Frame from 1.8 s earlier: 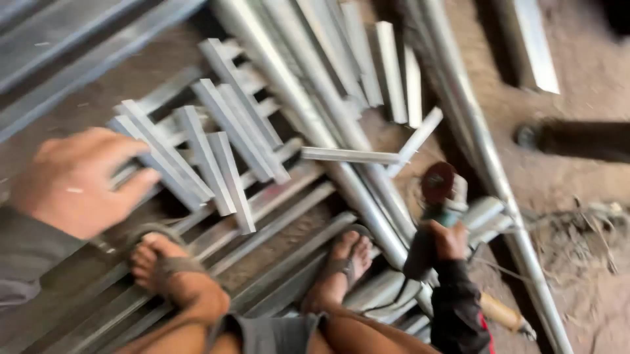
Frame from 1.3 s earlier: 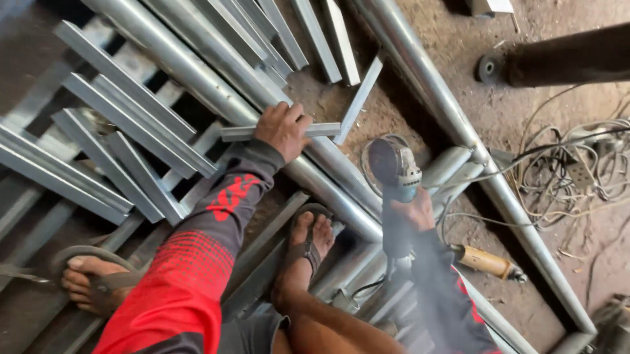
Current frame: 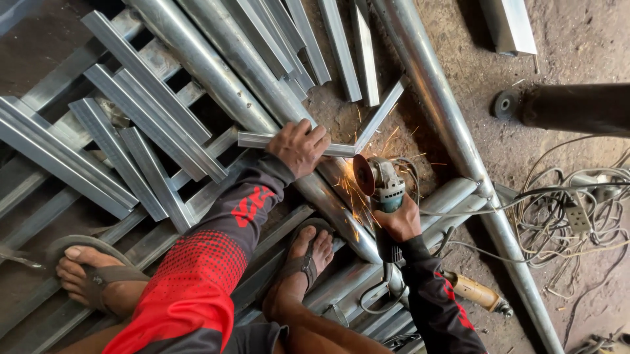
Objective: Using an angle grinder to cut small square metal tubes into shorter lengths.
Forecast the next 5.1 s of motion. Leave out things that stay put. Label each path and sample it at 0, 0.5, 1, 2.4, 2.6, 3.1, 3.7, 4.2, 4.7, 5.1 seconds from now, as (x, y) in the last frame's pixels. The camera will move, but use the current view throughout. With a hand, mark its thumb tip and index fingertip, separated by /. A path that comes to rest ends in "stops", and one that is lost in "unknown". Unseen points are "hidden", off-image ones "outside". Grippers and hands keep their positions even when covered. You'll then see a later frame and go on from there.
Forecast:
teal angle grinder: (387, 200) (388, 195) (388, 193) (390, 188) (390, 187) (393, 185) (393, 187) (392, 187) (391, 193) (392, 207)
short square metal tube: (296, 146) (298, 144) (299, 145) (301, 162) (301, 162) (301, 162) (301, 162) (301, 162) (301, 162) (296, 149)
left hand: (326, 145)/(319, 141) (323, 141)/(319, 140) (323, 141)/(320, 141) (317, 159)/(342, 141) (318, 158)/(342, 142) (321, 158)/(345, 140) (324, 157)/(342, 140) (323, 160)/(341, 141) (326, 161)/(341, 143) (320, 163)/(324, 148)
right hand: (371, 212)/(384, 206) (368, 208)/(382, 200) (372, 207)/(383, 200) (372, 196)/(386, 192) (373, 196)/(387, 192) (375, 200)/(387, 195) (365, 200)/(383, 197) (371, 202)/(386, 198) (368, 205)/(383, 200) (371, 220)/(384, 212)

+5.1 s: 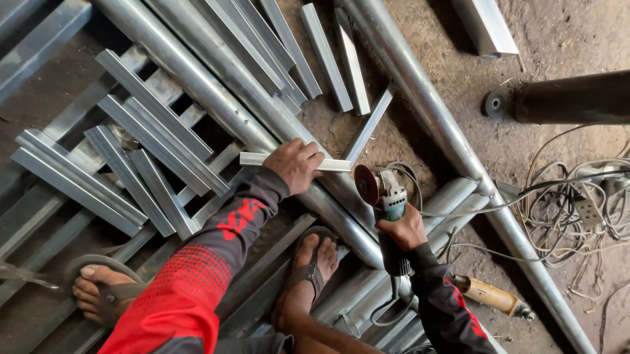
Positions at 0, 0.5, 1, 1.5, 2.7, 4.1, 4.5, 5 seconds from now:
teal angle grinder: (392, 210) (390, 209) (390, 205) (387, 204) (388, 202) (398, 213) (396, 217) (387, 198)
short square metal tube: (296, 162) (295, 161) (296, 162) (296, 161) (298, 160) (295, 151) (296, 143) (299, 148)
left hand: (319, 173)/(321, 158) (323, 171)/(319, 158) (317, 167)/(319, 158) (322, 169)/(319, 158) (327, 172)/(320, 158) (319, 150)/(311, 147) (323, 143)/(313, 137) (317, 155)/(320, 140)
right hand: (372, 224)/(385, 216) (374, 223)/(388, 214) (372, 220)/(384, 211) (370, 216)/(385, 210) (367, 214)/(382, 207) (377, 222)/(393, 220) (377, 229)/(393, 223) (373, 206)/(387, 201)

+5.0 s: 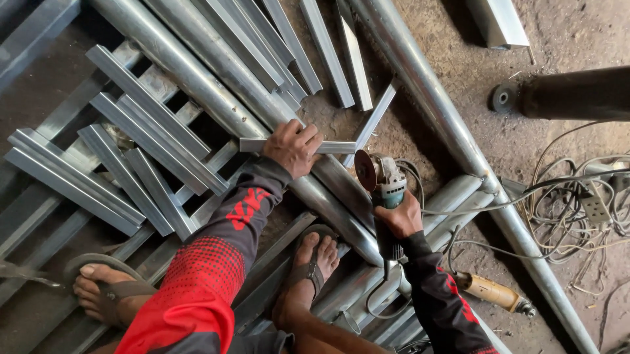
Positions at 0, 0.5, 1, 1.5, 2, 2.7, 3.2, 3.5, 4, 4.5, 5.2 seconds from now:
teal angle grinder: (388, 199) (391, 198) (391, 197) (391, 194) (389, 188) (389, 194) (402, 199) (398, 187) stops
short square metal tube: (297, 147) (298, 147) (297, 147) (296, 147) (296, 147) (296, 148) (305, 174) stops
left hand: (316, 154)/(319, 139) (318, 150)/(317, 141) (315, 146)/(316, 144) (311, 145)/(316, 140) (310, 144)/(313, 143) (311, 143)/(314, 143) (322, 168)/(331, 150) (325, 170)/(335, 149) (325, 166)/(335, 149) stops
right hand: (373, 207)/(388, 201) (376, 207)/(392, 199) (373, 208)/(390, 199) (372, 206)/(386, 199) (370, 203)/(382, 196) (371, 206)/(386, 198) (382, 208)/(397, 202) (378, 196)/(391, 189) (376, 193)/(387, 187) (376, 197)/(390, 191) (378, 195)/(392, 189)

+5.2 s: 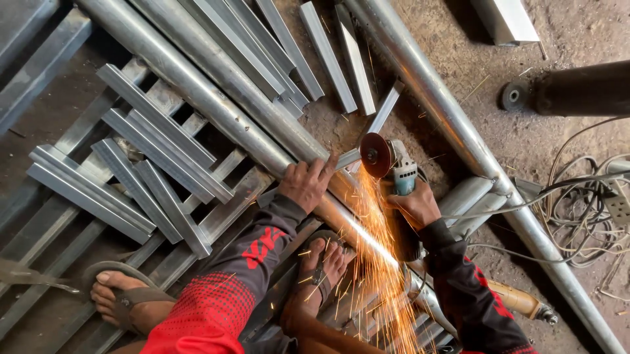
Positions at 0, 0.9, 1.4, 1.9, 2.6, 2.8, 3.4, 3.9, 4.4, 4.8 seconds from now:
teal angle grinder: (402, 187) (400, 189) (406, 194) (402, 193) (400, 196) (402, 198) (404, 211) (397, 216) (398, 212) (394, 211)
short square metal tube: (309, 178) (310, 179) (314, 180) (314, 179) (313, 179) (313, 178) (310, 180) (300, 170) stops
left hand: (322, 170)/(339, 153) (324, 175)/(339, 157) (322, 176)/(344, 154) (321, 178)/(342, 153) (319, 178)/(344, 152) (319, 177)/(343, 153) (327, 179)/(340, 156) (325, 178)/(324, 163) stops
right hand: (381, 200)/(396, 194) (388, 200)/(395, 196) (386, 204)/(403, 198) (384, 206)/(398, 197) (382, 207)/(396, 200) (381, 210)/(396, 203) (384, 220)/(399, 217) (379, 231)/(393, 222) (380, 227)/(394, 216) (378, 224)/(393, 214)

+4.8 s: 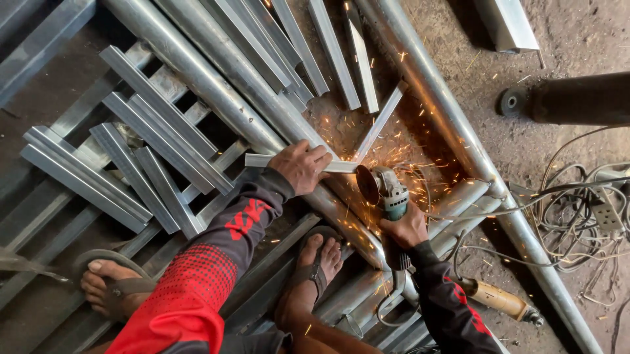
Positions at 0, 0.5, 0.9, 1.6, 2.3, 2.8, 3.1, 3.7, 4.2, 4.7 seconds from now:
teal angle grinder: (393, 209) (393, 210) (395, 207) (396, 238) (398, 238) (396, 213) (397, 209) (398, 206) stops
short square metal tube: (301, 163) (303, 165) (302, 165) (285, 147) (292, 168) (303, 165) stops
left hand: (325, 168)/(328, 160) (329, 173)/(326, 161) (328, 171)/(325, 163) (285, 127)/(279, 139) (317, 170)/(311, 152) (325, 166)/(323, 156) (327, 161)/(322, 157) stops
right hand: (377, 222)/(391, 212) (375, 220)/(391, 214) (372, 218)/(392, 213) (382, 246)/(390, 248) (380, 241)/(396, 241) (381, 222)/(397, 220) (382, 217)/(398, 211) (384, 219)/(400, 209) (382, 216)/(398, 206) (381, 213)/(394, 201)

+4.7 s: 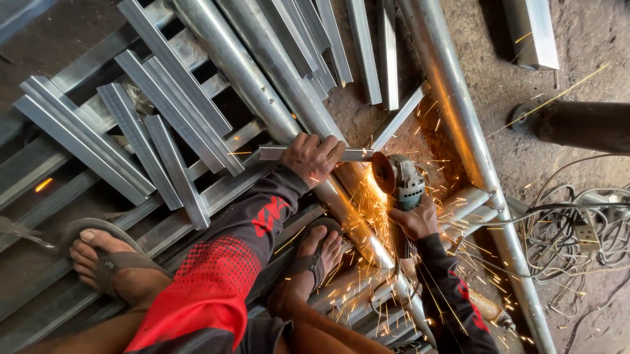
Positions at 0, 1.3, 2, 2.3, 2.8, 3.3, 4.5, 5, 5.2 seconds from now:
short square metal tube: (316, 153) (327, 168) stops
left hand: (340, 150)/(336, 147) (341, 165)/(360, 153) (330, 160)/(367, 152) (332, 160)/(366, 151) (334, 160)/(366, 152) (332, 164)/(363, 151) (340, 168)/(362, 151) (336, 167)/(360, 151) (341, 165)/(360, 147)

